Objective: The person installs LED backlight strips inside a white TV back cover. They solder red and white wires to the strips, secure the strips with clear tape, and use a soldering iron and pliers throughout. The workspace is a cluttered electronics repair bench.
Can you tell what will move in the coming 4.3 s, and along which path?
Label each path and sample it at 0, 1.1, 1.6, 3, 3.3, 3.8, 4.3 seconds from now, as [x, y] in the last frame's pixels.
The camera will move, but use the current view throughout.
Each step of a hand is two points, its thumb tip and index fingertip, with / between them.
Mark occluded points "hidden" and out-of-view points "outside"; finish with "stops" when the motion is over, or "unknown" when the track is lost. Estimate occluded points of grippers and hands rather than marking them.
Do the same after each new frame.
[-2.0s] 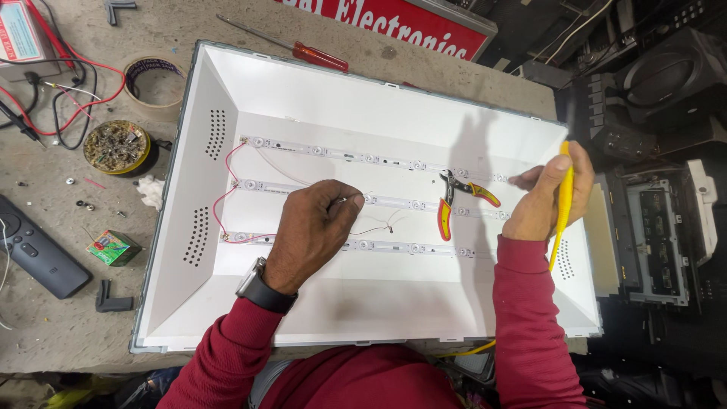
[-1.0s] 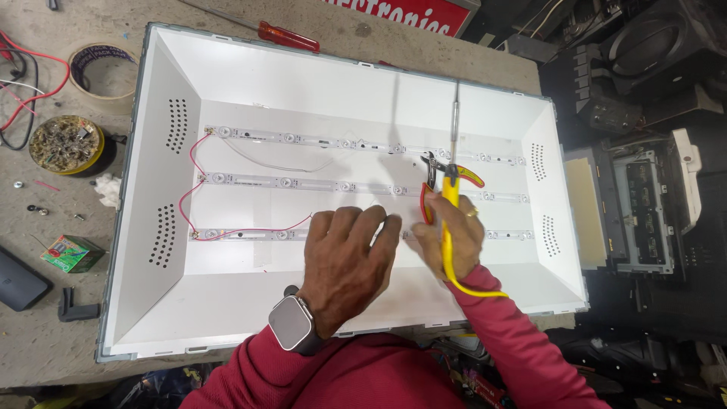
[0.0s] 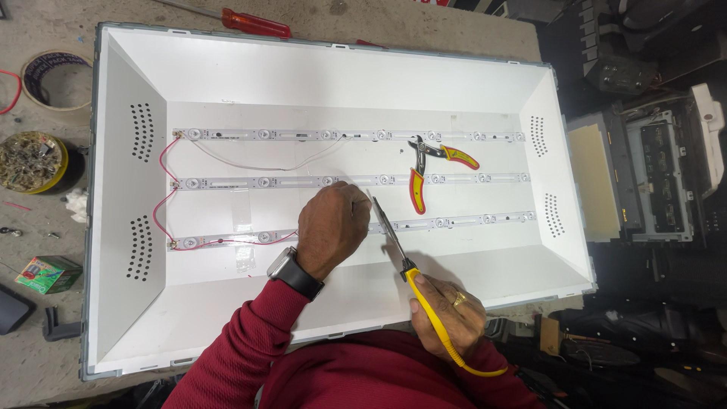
yellow soldering iron: [412, 276] [407, 275] [442, 185] [726, 249] outside [534, 369] [521, 346]
thin red wire: [256, 242] [259, 245] [260, 247] [257, 245] [261, 246] [268, 247] [274, 249]
left hand: [363, 206]/[362, 210] [361, 205]/[364, 207] [362, 208]/[364, 209] [359, 211]/[362, 213] [346, 213]/[343, 210] [324, 184]/[320, 190] [348, 206]/[347, 205]
right hand: [419, 297]/[420, 273] [410, 296]/[411, 275] [415, 223]/[424, 204] [675, 224]/[713, 231] outside [565, 381]/[541, 370] [530, 323]/[517, 316]

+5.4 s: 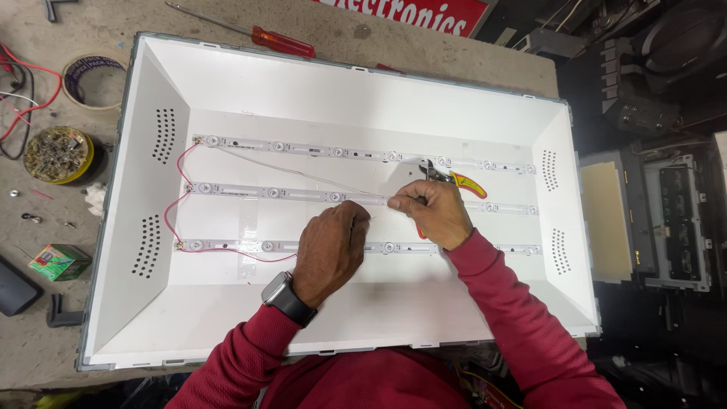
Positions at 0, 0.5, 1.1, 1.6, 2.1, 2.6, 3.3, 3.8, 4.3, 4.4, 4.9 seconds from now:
thin white wire: [298, 174] [279, 181] [280, 184] [284, 186] [276, 188] [265, 189] stops
left hand: [362, 223]/[360, 224] [370, 222]/[364, 228] [371, 223]/[364, 228] [374, 233]/[366, 233] [366, 223]/[369, 221] stops
right hand: [389, 201]/[392, 204] [385, 218]/[378, 222] [384, 218]/[377, 220] [384, 218]/[379, 220] [384, 218]/[383, 222] [390, 218]/[389, 210] [385, 219]/[376, 211] [385, 220]/[385, 217] [388, 224]/[388, 209] [383, 220]/[382, 211] [380, 220]/[380, 217]

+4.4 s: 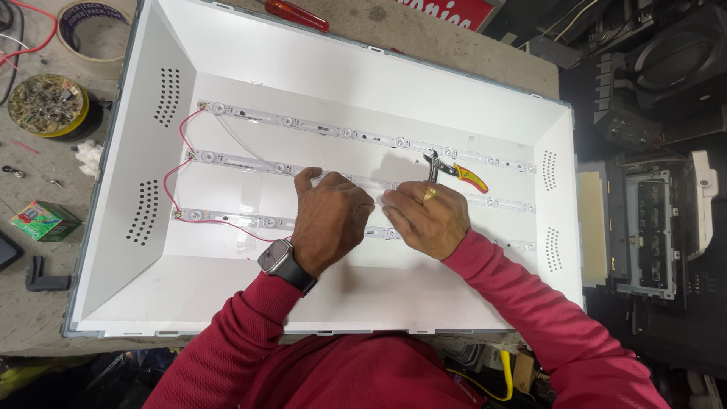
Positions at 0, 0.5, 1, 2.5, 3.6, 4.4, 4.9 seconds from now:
round yellow flux tin: [48, 105] [48, 105] [48, 105] [48, 105] [43, 81] [395, 219] [390, 222]
left hand: [366, 206]/[366, 210] [369, 208]/[368, 211] [366, 207]/[367, 210] [360, 205]/[364, 213] [375, 207]/[378, 200] [367, 210]/[368, 213] [367, 209]/[362, 212]
right hand: [388, 205]/[388, 195] [383, 205]/[384, 201] [385, 215]/[390, 195] [387, 203]/[391, 201] outside [387, 242]/[408, 189] [378, 245]/[399, 194]

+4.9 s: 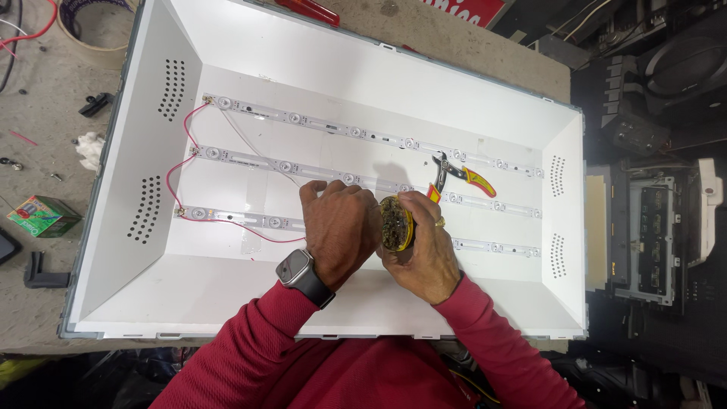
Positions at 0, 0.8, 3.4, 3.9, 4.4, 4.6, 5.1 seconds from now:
yellow soldering iron: hidden hidden [614, 344] [478, 220] [467, 218] stops
round yellow flux tin: [395, 224] [417, 207] [74, 103] stops
small green solder wire box: [43, 216] [43, 216] [23, 251] [341, 253] [366, 244] [367, 243] hidden
thin white wire: [273, 165] [270, 163] [295, 170] [295, 170] [290, 168] stops
left hand: [374, 211]/[368, 213] [369, 211]/[373, 211] [62, 193]/[70, 190] [362, 249]/[361, 248] [378, 232]/[384, 210] stops
right hand: [383, 247]/[407, 196] [400, 225]/[440, 180] [646, 355]/[625, 357] [499, 213]/[479, 221] [490, 208]/[468, 217] stops

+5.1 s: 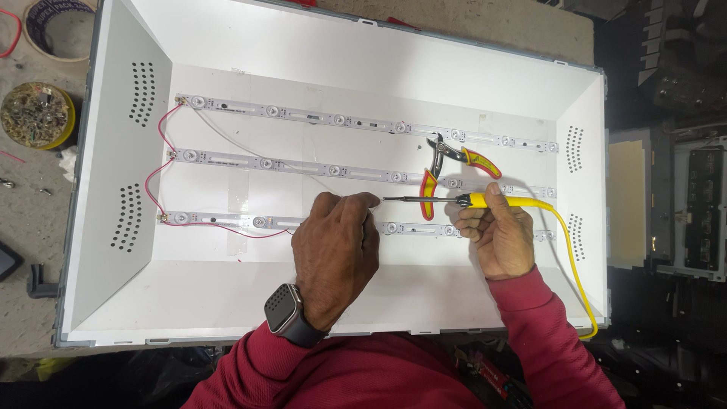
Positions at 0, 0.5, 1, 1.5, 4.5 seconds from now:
yellow soldering iron: [475, 200] [476, 202] [476, 201] [475, 201] [523, 358]
thin white wire: [273, 162] [273, 165] [273, 164] [273, 164] [264, 146]
right hand: [497, 188]/[475, 199] [497, 190]/[476, 202] [497, 189]/[477, 200] [496, 188]/[473, 200] [520, 358]/[539, 367]

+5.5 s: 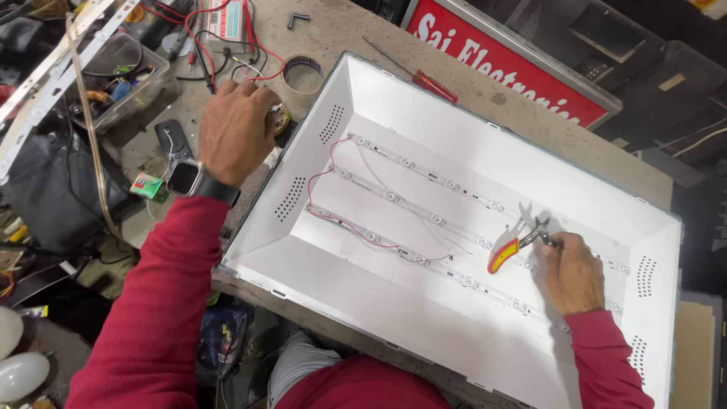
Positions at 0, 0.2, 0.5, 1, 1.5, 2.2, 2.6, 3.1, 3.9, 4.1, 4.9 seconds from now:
red and yellow pliers: [532, 237] [606, 196] [505, 32] [306, 34] [313, 32] stops
roll of clear tape: [302, 76] [302, 76] [305, 72] [211, 24] [291, 43] [397, 42] [455, 150] [471, 235] [490, 297] [523, 292] [529, 296]
left hand: [275, 113]/[279, 95] [289, 94]/[301, 67] [298, 91]/[301, 84] [182, 44]/[198, 36] [281, 84]/[255, 20] [277, 62]/outside [361, 125]/[364, 111] [416, 223]/[423, 226] [449, 308]/[441, 304] [462, 336]/[457, 328] [456, 288]/[443, 263]
right hand: [549, 243]/[560, 239] [603, 215]/[619, 216] [498, 40]/[508, 16] [272, 31]/[273, 13] [273, 12]/[279, 18] outside/[394, 21] [486, 151]/[471, 148] [462, 292]/[473, 272] [491, 358]/[504, 325] [508, 335]/[518, 311] [521, 338]/[534, 316]

